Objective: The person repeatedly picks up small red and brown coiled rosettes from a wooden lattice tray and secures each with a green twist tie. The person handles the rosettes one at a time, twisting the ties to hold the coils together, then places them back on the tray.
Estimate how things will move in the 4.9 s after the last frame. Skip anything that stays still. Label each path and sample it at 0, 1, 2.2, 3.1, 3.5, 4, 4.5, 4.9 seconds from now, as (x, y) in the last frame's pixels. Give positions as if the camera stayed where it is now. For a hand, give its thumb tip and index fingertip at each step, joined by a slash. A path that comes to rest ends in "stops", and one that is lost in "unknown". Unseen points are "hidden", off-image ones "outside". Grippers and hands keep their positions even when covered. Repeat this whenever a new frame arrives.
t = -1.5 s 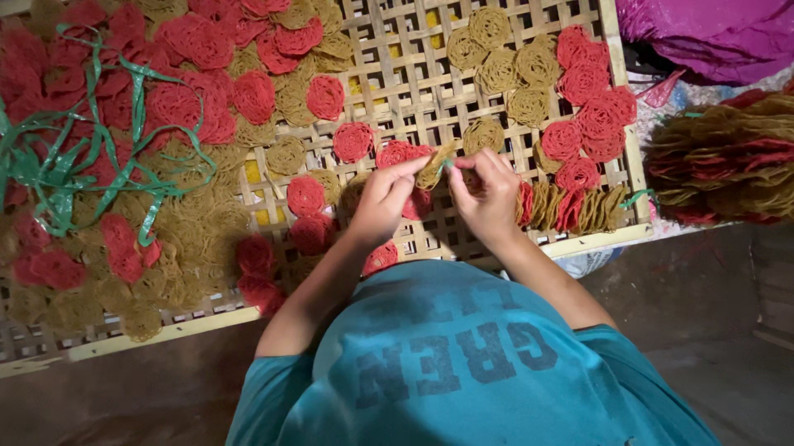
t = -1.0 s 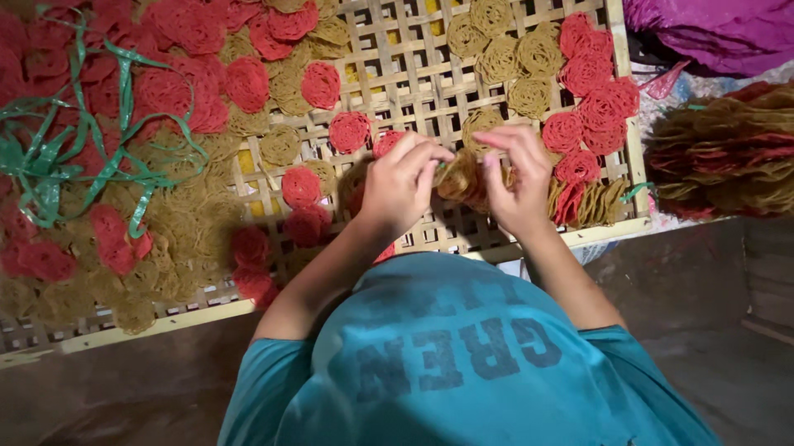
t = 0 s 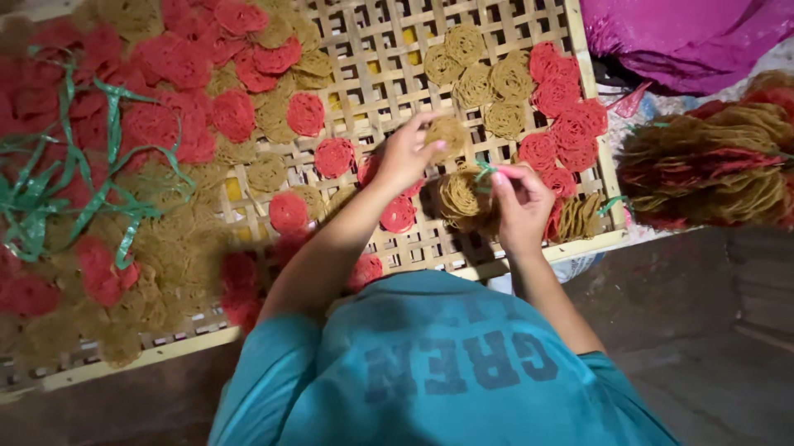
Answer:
green tie strung with rosettes: (527, 211) (521, 220) (495, 211) (498, 207) (488, 210) (515, 210) (507, 212) (508, 213)
brown coiled rosette: (445, 135) (343, 177) stops
brown coiled rosette: hidden hidden (350, 205) (392, 188) (412, 202) (439, 194) hidden hidden
red coiled rosette: (373, 170) (373, 170) (373, 170) (373, 170) (373, 170) (398, 169) (392, 171) (390, 173)
left hand: (443, 144)/(441, 115) (354, 149)/(355, 146) (347, 212)/(331, 203) (385, 194)/(388, 186) (391, 195)/(385, 184) (381, 189)/(400, 165) (374, 182)/(382, 166) (378, 184)/(384, 168)
right hand: (495, 176)/(493, 170) (447, 183)/(452, 183) (419, 189)/(421, 188) (398, 191)/(398, 162) (420, 195)/(410, 177) (462, 166)/(453, 158) (415, 186)/(413, 178) (410, 187)/(416, 184)

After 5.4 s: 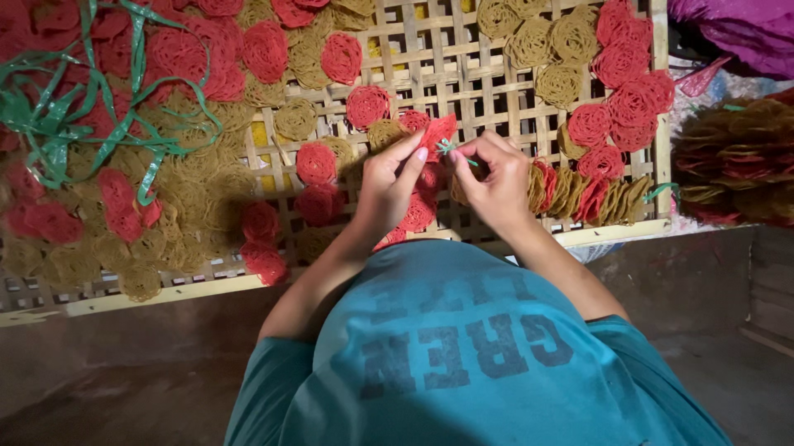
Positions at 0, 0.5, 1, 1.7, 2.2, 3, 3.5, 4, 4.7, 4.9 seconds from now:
red coiled rosette: (437, 136) (442, 137) (446, 141) (440, 139) (444, 141) (446, 140) (454, 146) (461, 167) (450, 170) (457, 162)
left hand: (422, 155)/(425, 132) (425, 160)/(429, 134) (429, 158)/(434, 142) (429, 162)/(432, 138) (432, 168)/(429, 142) (434, 163)/(435, 134) (430, 175)/(449, 141) (450, 179)/(452, 163) (441, 155)/(446, 152) (444, 160)/(449, 157)
right hand: (454, 154)/(460, 155) (452, 158)/(463, 158) (452, 160)/(463, 156) (457, 158)/(461, 151) (458, 156)/(463, 153) (456, 157)/(464, 160) (459, 159)/(467, 158) (468, 171)/(474, 168) (472, 154)/(481, 167) (476, 154)/(471, 170)

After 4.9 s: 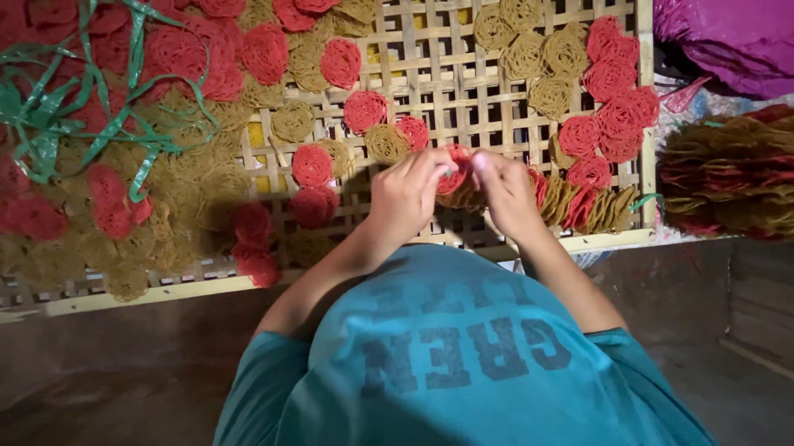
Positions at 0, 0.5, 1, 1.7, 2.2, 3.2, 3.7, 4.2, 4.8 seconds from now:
green tie strung with rosettes: (548, 198) (543, 203) (539, 204) (528, 197) (541, 200) (540, 201) (537, 203) (550, 203) (540, 203)
red coiled rosette: (311, 165) (311, 165) (311, 165) (344, 162) (405, 172) (414, 181) (449, 178) (462, 169) hidden
red coiled rosette: hidden hidden (415, 184) (415, 184) hidden hidden hidden (423, 179) (413, 163)
left hand: (442, 166)/(446, 163) (436, 150)/(438, 151) (373, 147)/(376, 137) (325, 168)/(338, 190) (389, 170)/(399, 164) (403, 181)/(415, 161) (413, 166)/(415, 165) (417, 198)/(425, 157) (403, 158)/(409, 151)
right hand: (473, 162)/(468, 177) (461, 180)/(467, 157) (465, 165)/(456, 163) (432, 179)/(422, 167) (425, 175)/(430, 173) (428, 178)/(425, 154) (470, 176)/(456, 154) (482, 158)/(475, 154) (451, 176)/(451, 171)

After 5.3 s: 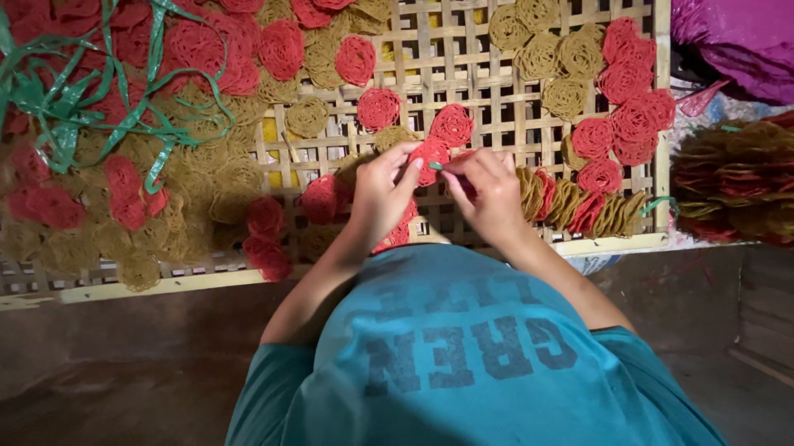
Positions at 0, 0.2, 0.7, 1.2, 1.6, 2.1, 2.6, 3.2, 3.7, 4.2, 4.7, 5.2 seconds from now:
green tie strung with rosettes: (555, 201) (556, 202) (566, 200) (588, 197) (569, 188) (568, 180) (586, 154) (540, 172) (538, 183) (525, 185) (543, 187) (536, 172)
red coiled rosette: (428, 160) (437, 161) (453, 167) (484, 163) (494, 164) (521, 131) (558, 85) (449, 170) hidden hidden hidden hidden
brown coiled rosette: (323, 240) (323, 240) (323, 240) (323, 240) (323, 240) (323, 240) (323, 240) (323, 240) (323, 240) (323, 240) (333, 234) (383, 175)
left hand: (421, 162)/(422, 147) (428, 167)/(433, 150) (421, 172)/(437, 165) (453, 167)/(463, 160) (482, 166)/(489, 164) (548, 122)/(553, 132) (769, 2)/(744, 42) (392, 144)/(400, 137) (414, 185)/(421, 177) (403, 199)/(411, 207) (349, 236)/(323, 221) (381, 185)/(378, 173)
right hand: (445, 176)/(450, 169) (446, 176)/(451, 170) (475, 177)/(477, 155) (475, 178)/(479, 168) (567, 155)/(578, 138) (649, 200)/(649, 200) (608, 185)/(597, 182) (657, 181)/(662, 180) (432, 193)/(433, 162) (413, 210)/(407, 201) (432, 179)/(431, 173) (421, 187)/(421, 178)

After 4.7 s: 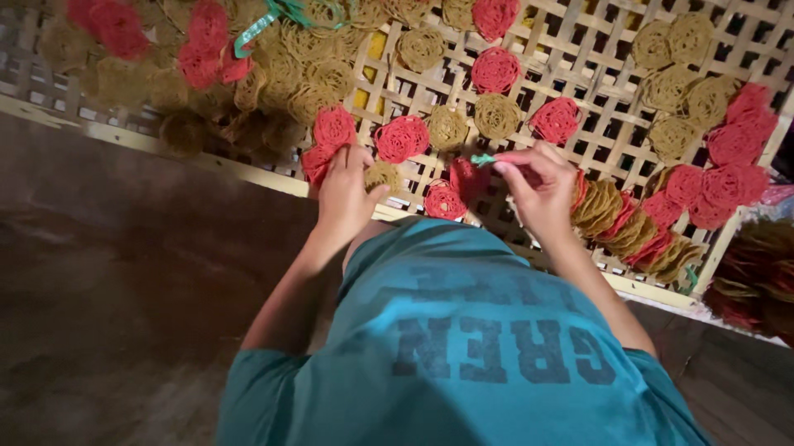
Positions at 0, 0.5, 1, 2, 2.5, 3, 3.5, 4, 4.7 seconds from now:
green tie strung with rosettes: (610, 217) (612, 200) (623, 203) (630, 205) (634, 210) stops
brown coiled rosette: (498, 115) (498, 115) (498, 115) (498, 115) (501, 118) (498, 134) (507, 139) (513, 138) (518, 142)
brown coiled rosette: (381, 178) (458, 141) (477, 145) (520, 163) (536, 165) hidden hidden hidden hidden
left hand: (388, 187)/(370, 161) (446, 149)/(447, 136) (468, 155)/(466, 140) (503, 147)/(502, 139) (482, 137)/(516, 103) (476, 128)/(496, 123) (493, 140)/(508, 131) (504, 141)/(519, 125) (493, 152)/(515, 127)
right hand: (500, 165)/(502, 158) (487, 168)/(492, 159) (487, 168)/(493, 158) (537, 171)/(539, 154) (562, 151)/(556, 140) (535, 149)/(537, 140) (526, 146)/(529, 147) stops

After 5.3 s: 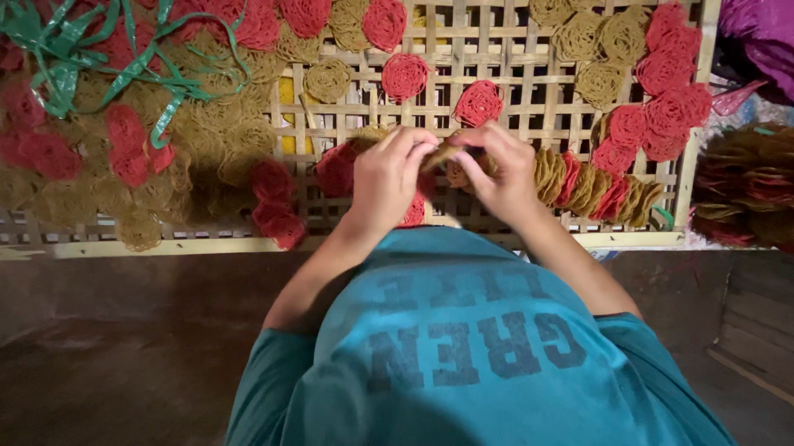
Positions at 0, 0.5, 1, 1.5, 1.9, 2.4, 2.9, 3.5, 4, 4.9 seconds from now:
brown coiled rosette: (442, 154) (457, 165) hidden hidden hidden hidden hidden hidden hidden hidden
brown coiled rosette: (370, 139) (370, 139) (370, 139) (370, 139) (375, 154) (396, 148) (400, 150) (417, 153) (443, 169) (456, 178)
left hand: (426, 142)/(428, 138) (426, 136)/(429, 134) (442, 168)/(440, 138) (460, 180)/(459, 154) (386, 175)/(382, 136) (385, 148)/(394, 135) (392, 147)/(400, 137) (410, 152)/(415, 141) (421, 139)/(411, 130) (361, 58)/(351, 27)
right hand: (454, 152)/(460, 141) (485, 164)/(477, 146) (452, 143)/(453, 143) (445, 153)/(446, 151) (450, 148)/(446, 146) (427, 157)/(434, 154) (427, 160)/(435, 155) (430, 156)/(438, 148) (475, 169)/(462, 155) (471, 147)/(468, 144)

